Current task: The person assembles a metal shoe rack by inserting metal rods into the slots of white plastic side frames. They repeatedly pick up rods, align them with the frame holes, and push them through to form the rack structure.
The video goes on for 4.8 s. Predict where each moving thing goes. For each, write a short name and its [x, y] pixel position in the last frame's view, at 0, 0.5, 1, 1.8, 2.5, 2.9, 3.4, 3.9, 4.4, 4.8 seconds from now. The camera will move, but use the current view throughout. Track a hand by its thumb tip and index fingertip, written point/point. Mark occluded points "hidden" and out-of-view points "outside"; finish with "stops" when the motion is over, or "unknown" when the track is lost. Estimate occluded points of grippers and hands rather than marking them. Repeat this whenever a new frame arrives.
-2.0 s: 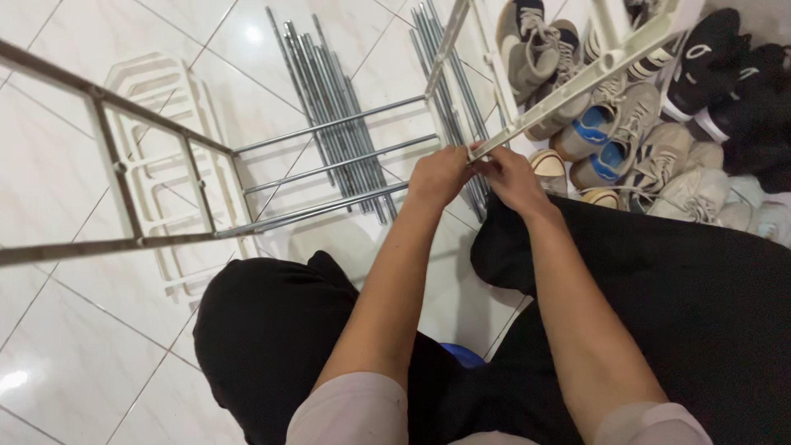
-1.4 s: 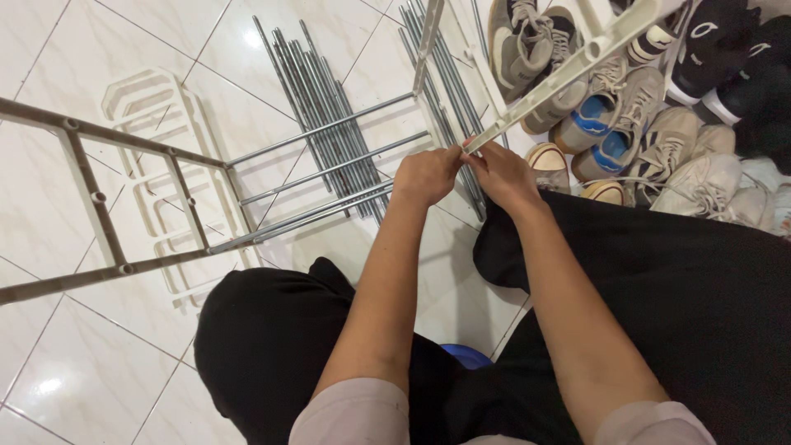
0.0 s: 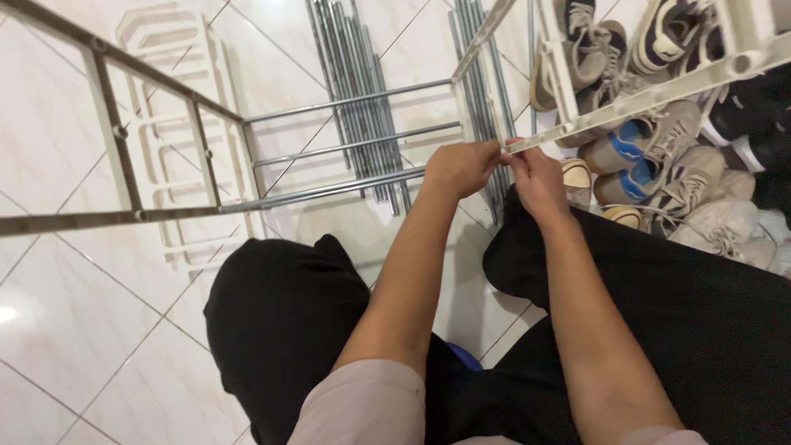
partly assembled shoe rack with white side frames: [356, 145] [351, 146] [354, 143] [355, 135] [363, 139] [362, 138] [362, 133] stops
silver metal rod: [363, 182] [358, 183] [358, 184] [358, 176] [367, 174] [365, 175] [370, 169] [369, 163] stops
silver metal rod: hidden hidden hidden hidden hidden hidden hidden hidden [475, 130] [581, 61]
left hand: [499, 159]/[488, 158] [495, 156]/[491, 155] [475, 166]/[451, 164] [459, 159]/[436, 162] [460, 153]/[438, 158] [457, 158]/[441, 157] [463, 150]/[456, 135] [440, 214]/[441, 207] [432, 207]/[435, 201] [439, 203]/[438, 195]
right hand: [508, 155]/[511, 141] [498, 163]/[506, 143] [479, 171]/[502, 147] [471, 144]/[489, 139] [466, 146]/[501, 132] [471, 146]/[502, 134] [470, 155]/[504, 129] [480, 209]/[487, 206] [470, 208]/[482, 206] [531, 149]/[532, 146]

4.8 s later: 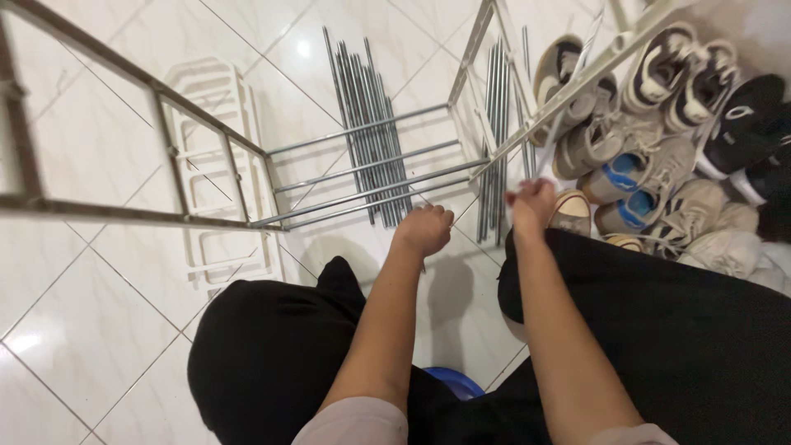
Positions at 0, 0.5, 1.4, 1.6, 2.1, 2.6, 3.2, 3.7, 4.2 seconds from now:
partly assembled shoe rack with white side frames: [367, 166] [367, 166] [377, 169] [378, 168] [401, 198] [408, 205] stops
silver metal rod: [569, 99] outside [380, 174] [374, 179] [405, 202] [404, 167] [345, 95] [433, 189] [422, 185]
left hand: [443, 231]/[443, 224] [436, 211]/[433, 198] [280, 241]/[262, 222] [284, 241]/[271, 222] [292, 236]/[282, 226] [293, 224]/[265, 195] [298, 217]/[286, 210] [301, 226]/[285, 214] [301, 217]/[288, 211]
right hand: [529, 180]/[531, 177] [758, 145]/[788, 45] [406, 179]/[410, 172] [398, 189]/[405, 178] [425, 215]/[433, 224] [420, 181]/[422, 172] [386, 144]/[383, 138] [409, 183]/[408, 180] [388, 198]/[401, 193]

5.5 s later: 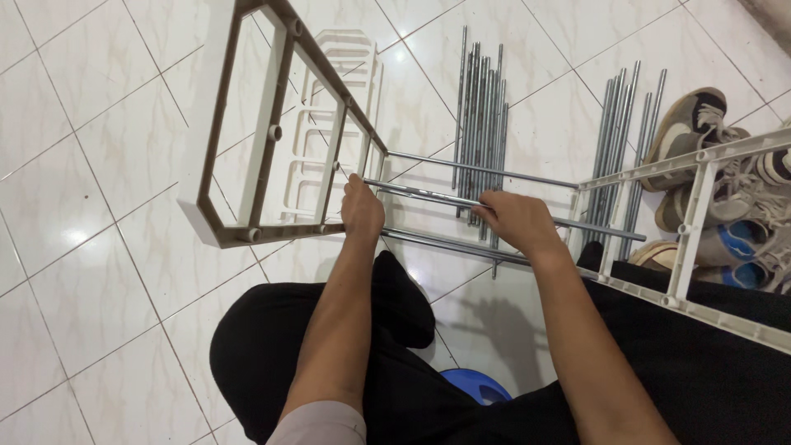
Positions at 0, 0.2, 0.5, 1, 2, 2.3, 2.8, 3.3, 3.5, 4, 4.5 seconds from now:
partly assembled shoe rack with white side frames: [476, 206] [473, 208] [471, 209] [470, 208] [465, 213] [461, 210] [456, 215] [460, 213] [459, 212] [458, 205] [460, 204]
silver metal rod: [497, 208] [491, 204] [490, 203] [486, 205] [486, 203] [479, 204] [488, 205] [484, 202] stops
left hand: [367, 194]/[357, 180] [367, 199]/[356, 182] [366, 202]/[352, 178] [363, 204]/[348, 178] [374, 202]/[341, 183] stops
right hand: [475, 211]/[490, 210] [469, 205]/[474, 199] [472, 205]/[455, 192] [460, 204]/[451, 195] [418, 202]/[427, 194] [416, 198]/[425, 200] [413, 194]/[426, 210] [399, 199]/[411, 194] [396, 196]/[414, 196] [397, 190]/[417, 205] [392, 197]/[403, 193]

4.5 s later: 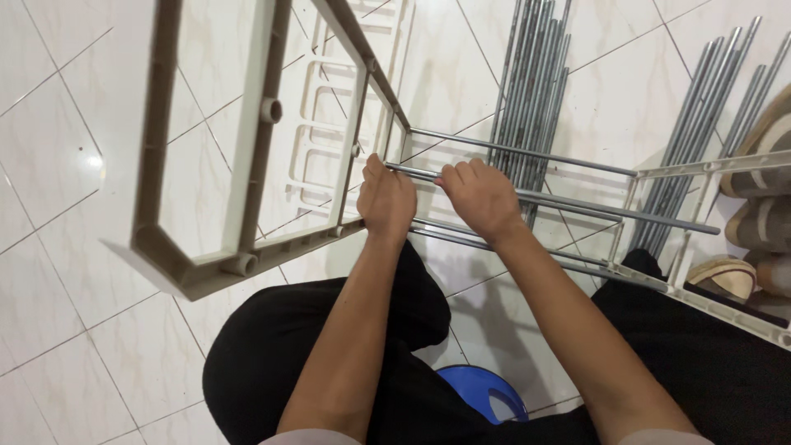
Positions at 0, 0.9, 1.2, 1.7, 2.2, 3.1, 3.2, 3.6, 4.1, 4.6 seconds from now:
partly assembled shoe rack with white side frames: [514, 197] [514, 199] [513, 198] [515, 199] [522, 199] [522, 199] [526, 199] [526, 204] [535, 207] [511, 199]
silver metal rod: [548, 198] [543, 205] [546, 200] [542, 200] [549, 204] [550, 199] [552, 199] [555, 201] [557, 183] [523, 187]
left hand: [398, 173]/[376, 158] [403, 180]/[379, 158] [406, 182]/[377, 155] [407, 186]/[378, 155] [412, 178]/[386, 158] [416, 171]/[390, 158] [425, 171]/[390, 158] [441, 165]/[381, 148] [561, 200]/[563, 154] [604, 217]/[604, 197]
right hand: [435, 185]/[450, 181] [433, 186]/[450, 185] [434, 184]/[454, 178] [435, 172]/[451, 186] [439, 181]/[455, 175] [446, 168]/[462, 189] [447, 169]/[459, 189] [480, 184]/[495, 166] [608, 209]/[621, 208] [645, 285]/[639, 281]

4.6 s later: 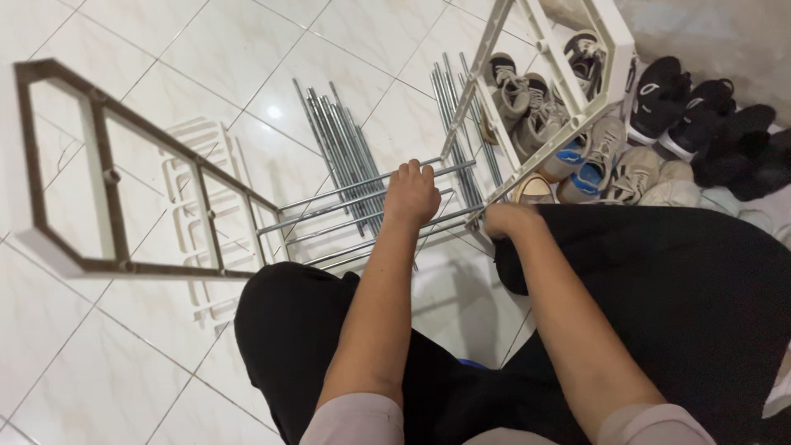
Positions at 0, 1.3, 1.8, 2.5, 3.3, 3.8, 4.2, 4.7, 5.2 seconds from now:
silver metal rod: [368, 197] [395, 207] [390, 210] [383, 214] stops
left hand: [430, 191]/[424, 178] [474, 167]/[476, 158] [464, 164]/[473, 154] [476, 151]/[462, 172] [469, 153]/[465, 169] [466, 160]/[466, 173] [462, 161]/[467, 170] [467, 153]/[454, 167] [463, 150]/[461, 169]
right hand: [499, 227]/[498, 227] [474, 172]/[483, 165] [474, 168]/[474, 160] [470, 170]/[470, 168] [474, 164]/[481, 159] [472, 162]/[478, 156] [470, 162]/[475, 156] [470, 162]/[470, 162] [469, 157]/[466, 161]

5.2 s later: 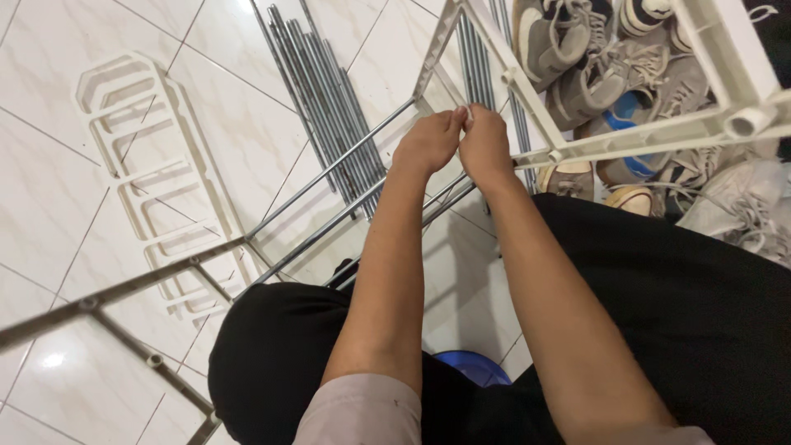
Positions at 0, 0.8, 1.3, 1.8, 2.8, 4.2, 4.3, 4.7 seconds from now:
partly assembled shoe rack with white side frames: [361, 199] [359, 200] [342, 195] [332, 196] [340, 193] [345, 185] [344, 185] [349, 179]
silver metal rod: [357, 203] [353, 201] [333, 187] [321, 198] [327, 193] [332, 180] [330, 178] [332, 170]
left hand: [460, 109]/[457, 131] [398, 150]/[380, 173] [397, 141]/[377, 166] [394, 149]/[374, 169] [397, 145]/[380, 166] [401, 146]/[383, 145] [408, 153]/[379, 129] [441, 193]/[443, 151]
right hand: [468, 117]/[464, 122] [428, 128]/[473, 99] [413, 128]/[478, 100] [414, 130]/[467, 102] [403, 138]/[464, 83] [408, 127]/[474, 77] [418, 124]/[464, 83] [465, 194]/[474, 196]

